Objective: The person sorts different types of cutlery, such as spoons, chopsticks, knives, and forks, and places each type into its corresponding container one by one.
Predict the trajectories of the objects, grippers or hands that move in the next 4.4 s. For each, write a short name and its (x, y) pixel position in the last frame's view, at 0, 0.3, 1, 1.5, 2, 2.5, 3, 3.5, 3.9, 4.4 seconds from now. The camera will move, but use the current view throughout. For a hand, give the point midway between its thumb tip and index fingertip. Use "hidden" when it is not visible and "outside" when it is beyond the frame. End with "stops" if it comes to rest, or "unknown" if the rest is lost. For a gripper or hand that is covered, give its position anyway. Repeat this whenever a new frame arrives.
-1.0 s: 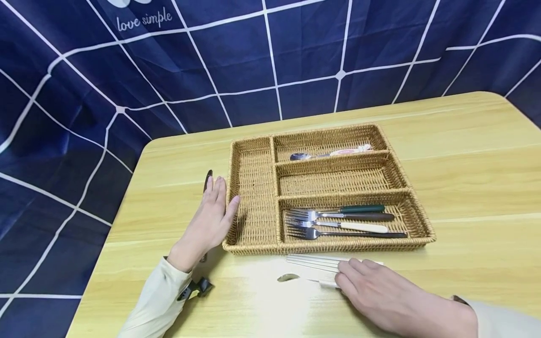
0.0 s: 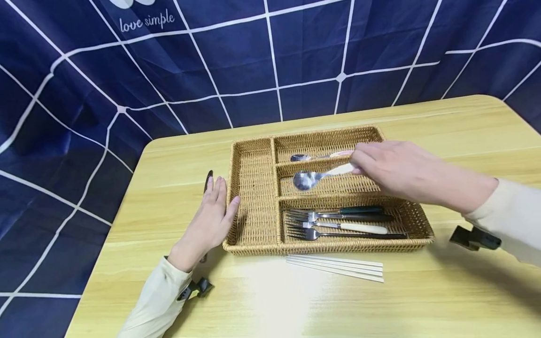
white-handled spoon: (333, 172) (337, 152) (329, 144) (331, 142) (314, 151) stops
right hand: (365, 172) (366, 152) (349, 147) (354, 141) (351, 138) (364, 174) (363, 268) (371, 276) (374, 281) (370, 285)

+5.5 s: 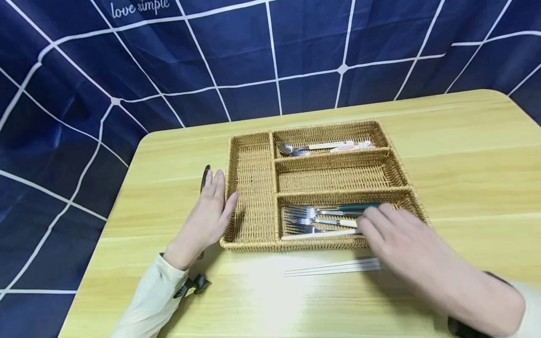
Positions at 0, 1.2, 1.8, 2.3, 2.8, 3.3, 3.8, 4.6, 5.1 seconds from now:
white chopstick: (331, 234) (336, 177) stops
white chopstick: (332, 271) (332, 271) (332, 271) (332, 271) (332, 271) (332, 272) (332, 275) (334, 264) (339, 188)
right hand: (384, 229) (375, 168) (368, 183) (367, 243) (370, 275) (376, 274) (374, 278) (380, 257) (393, 189)

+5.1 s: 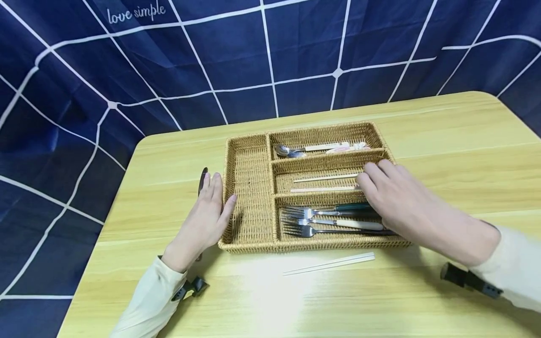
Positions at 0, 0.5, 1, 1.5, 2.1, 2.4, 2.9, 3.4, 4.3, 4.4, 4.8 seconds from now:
white chopstick: (334, 189) (332, 168) stops
right hand: (387, 189) (374, 171) (372, 173) (370, 169) (370, 167) (368, 189) (362, 251) (362, 268) stops

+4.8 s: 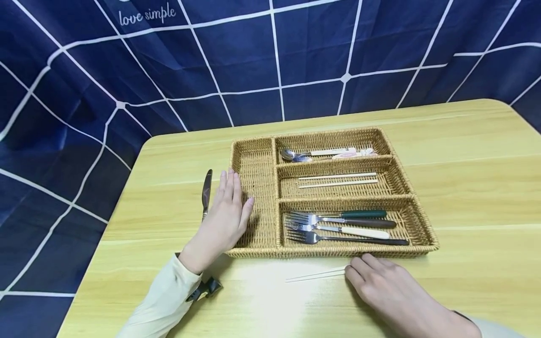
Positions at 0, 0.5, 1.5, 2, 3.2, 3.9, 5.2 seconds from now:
white chopstick: (334, 274) (334, 277) (339, 265) (348, 204) (339, 177) stops
right hand: (371, 279) (373, 281) (382, 259) (395, 203) (372, 177) (378, 173) (368, 274)

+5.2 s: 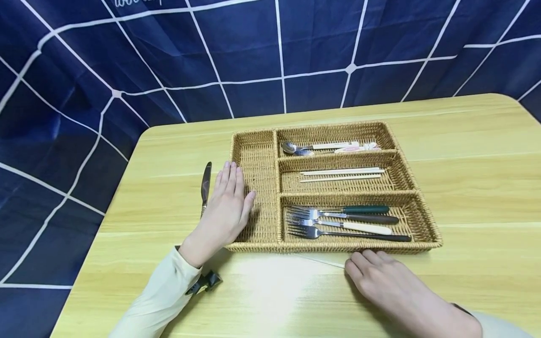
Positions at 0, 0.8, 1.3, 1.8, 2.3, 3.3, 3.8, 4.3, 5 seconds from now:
white chopstick: (340, 266) (337, 274) (342, 237) (347, 172) stops
right hand: (370, 270) (369, 270) (389, 230) (395, 179) (385, 173) (373, 174) (404, 150) (413, 149) (414, 162)

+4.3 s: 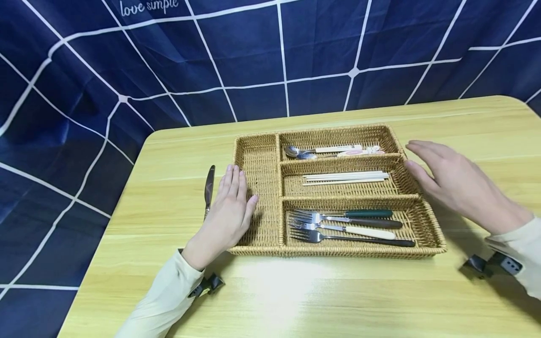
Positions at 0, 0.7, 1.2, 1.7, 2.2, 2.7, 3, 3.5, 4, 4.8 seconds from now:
metal table knife: (207, 209) (207, 209) (207, 209) (207, 209) (206, 211) (206, 211) (205, 211) (209, 212) (208, 208) (208, 188)
right hand: (417, 153) (418, 166) (412, 169) (412, 169) (410, 170) (413, 169) (415, 170) unknown

